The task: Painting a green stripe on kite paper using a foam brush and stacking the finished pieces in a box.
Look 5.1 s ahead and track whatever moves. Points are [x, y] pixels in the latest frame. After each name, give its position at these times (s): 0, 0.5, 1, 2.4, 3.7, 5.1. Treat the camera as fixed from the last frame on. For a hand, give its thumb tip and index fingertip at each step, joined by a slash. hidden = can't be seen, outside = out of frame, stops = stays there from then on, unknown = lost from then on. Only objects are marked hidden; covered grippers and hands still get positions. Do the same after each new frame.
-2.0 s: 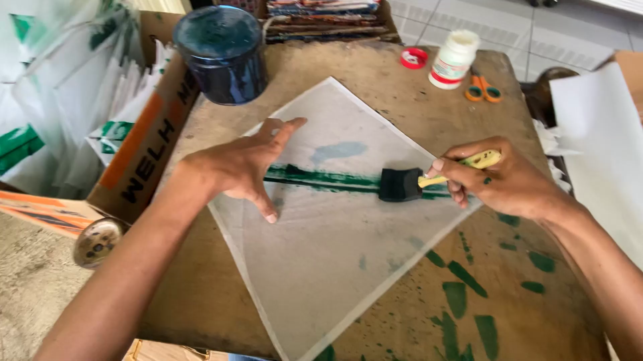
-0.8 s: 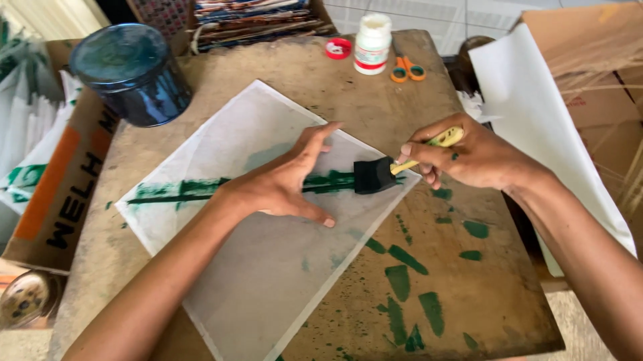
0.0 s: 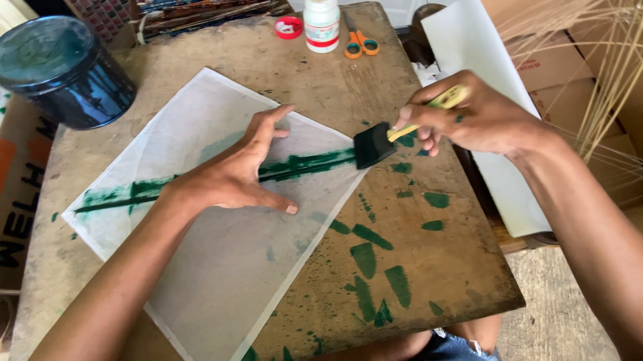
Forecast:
foam brush with yellow handle: [400, 132] [307, 116] [170, 154] [135, 178] [221, 147] [180, 131]
left hand: [298, 211]/[294, 106] [219, 215]/[177, 98] [116, 248]/[36, 123] [114, 247]/[55, 122] [114, 248]/[73, 128] [134, 241]/[87, 128]
right hand: [404, 121]/[398, 130] [317, 107]/[297, 80] [186, 156]/[174, 146] [152, 177]/[137, 176] [236, 142]/[220, 140] [177, 102]/[181, 116]

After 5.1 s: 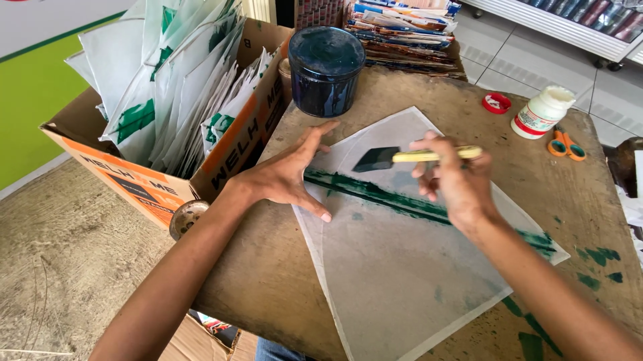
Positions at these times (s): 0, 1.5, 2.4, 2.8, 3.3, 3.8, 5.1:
foam brush with yellow handle: [407, 156] [443, 106] [415, 91] [408, 70] [408, 54] [405, 54] [407, 60]
black paint tub: [325, 85] [333, 91] [341, 99] [338, 96] [338, 96] [337, 97] [340, 102]
round blue paint tub lid: [327, 50] [341, 58] [350, 64] [345, 60] [346, 59] [344, 59] [345, 68]
left hand: [331, 223]/[341, 123] [376, 79]/[338, 30] [382, 94]/[348, 29] [367, 96]/[355, 34] [381, 87]/[349, 36] [377, 83]/[352, 45] [383, 94]/[343, 55]
right hand: [425, 136]/[413, 145] [467, 97]/[453, 96] [387, 94]/[403, 77] [353, 107]/[402, 59] [337, 105]/[398, 42] [335, 81]/[407, 44] [334, 116]/[390, 53]

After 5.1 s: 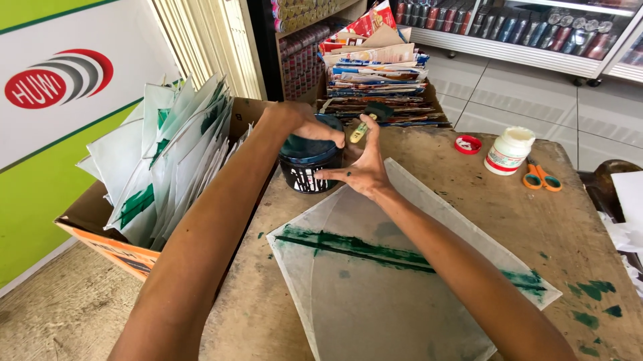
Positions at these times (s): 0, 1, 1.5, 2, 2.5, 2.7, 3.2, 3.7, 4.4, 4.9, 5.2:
foam brush with yellow handle: [367, 122] [359, 120] [338, 116] [339, 137] [325, 128] [321, 133] [335, 121] [352, 125] [418, 170] [420, 178] [415, 176]
round blue paint tub lid: [310, 138] [295, 127] [269, 128] [282, 116] [281, 121] [282, 124] [278, 128] [281, 124] [309, 130] [315, 138] [312, 135]
left hand: [347, 156]/[313, 123] [323, 106]/[289, 97] [272, 90]/[270, 114] [286, 70]/[287, 96] [289, 78]/[286, 101] [290, 79]/[285, 100] [287, 90]/[283, 106] [296, 93]/[277, 103] [350, 124]/[315, 100] [349, 151]/[320, 103] [361, 129]/[311, 101]
right hand: [309, 179]/[352, 118] [317, 176]/[350, 113] [343, 103]/[336, 105] [330, 136]/[335, 142] [315, 134]/[320, 134] [315, 140]/[317, 145] [341, 112]/[337, 112] [372, 115]/[365, 113] [444, 164]/[436, 162] [447, 173]/[438, 170] [442, 172]/[434, 170]

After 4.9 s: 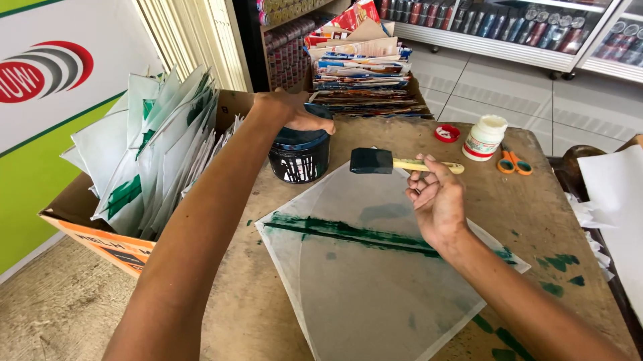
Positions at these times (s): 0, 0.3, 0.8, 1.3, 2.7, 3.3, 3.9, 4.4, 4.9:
foam brush with yellow handle: [402, 163] [397, 162] [391, 167] [389, 157] [374, 124] [353, 118] [348, 120] [360, 118] [351, 119]
left hand: [333, 138]/[306, 93] [345, 117]/[297, 90] [338, 127]/[304, 90] [336, 135]/[302, 90] [314, 158]/[299, 100] stops
right hand: [426, 158]/[418, 156] [422, 157]/[415, 155] [416, 161]/[408, 159] [417, 152]/[406, 151] [381, 131]/[390, 127] [334, 141]/[339, 124] [340, 145]/[331, 131] [330, 154]/[328, 131] [298, 170]/[339, 116]

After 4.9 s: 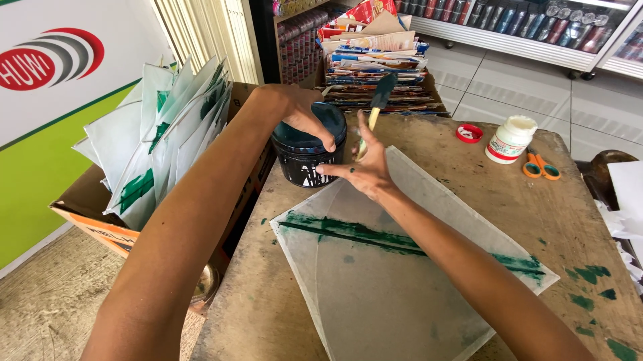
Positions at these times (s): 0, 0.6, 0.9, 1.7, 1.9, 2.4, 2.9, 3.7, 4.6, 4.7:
left hand: [340, 154]/[322, 99] [342, 152]/[322, 98] [343, 154]/[319, 96] [346, 157]/[326, 101] [347, 154]/[327, 99] [342, 161]/[325, 97] [331, 162]/[327, 102] [307, 176]/[336, 99] [305, 157]/[319, 89] [304, 156]/[315, 88]
right hand: [317, 169]/[360, 113] [310, 168]/[358, 109] [316, 166]/[361, 109] [315, 165]/[358, 108] [318, 166]/[358, 113] [312, 167]/[355, 110] [311, 167]/[357, 110] [309, 169]/[354, 112] [302, 153]/[360, 102] [301, 149]/[361, 100]

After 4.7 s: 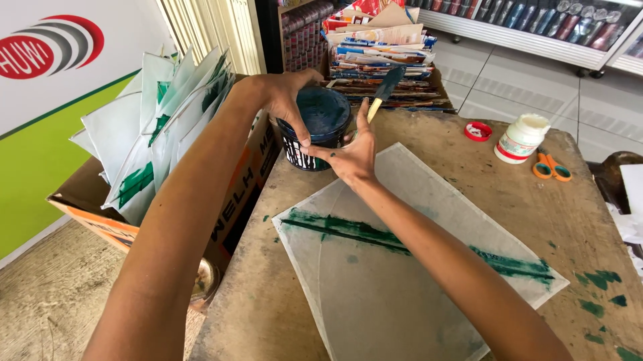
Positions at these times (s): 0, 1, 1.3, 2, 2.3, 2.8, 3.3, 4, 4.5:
foam brush with yellow handle: [376, 106] [380, 112] [406, 134] [374, 212] [381, 215] [376, 193] [403, 195] [333, 214] [328, 212]
left hand: [308, 151]/[321, 81] [326, 94]/[323, 73] [302, 92]/[319, 79] [285, 205]/[288, 194] [284, 226]/[291, 207] [277, 229]/[289, 207] [293, 247]/[307, 192] [281, 243]/[292, 175] [275, 226]/[284, 180]
right hand: [305, 144]/[367, 95] [315, 151]/[376, 103] [368, 168]/[383, 123] [392, 225]/[367, 210] [406, 234]/[383, 214] [405, 200]/[397, 184] [437, 183]/[421, 185] [349, 216]/[342, 207] [343, 212]/[336, 205]

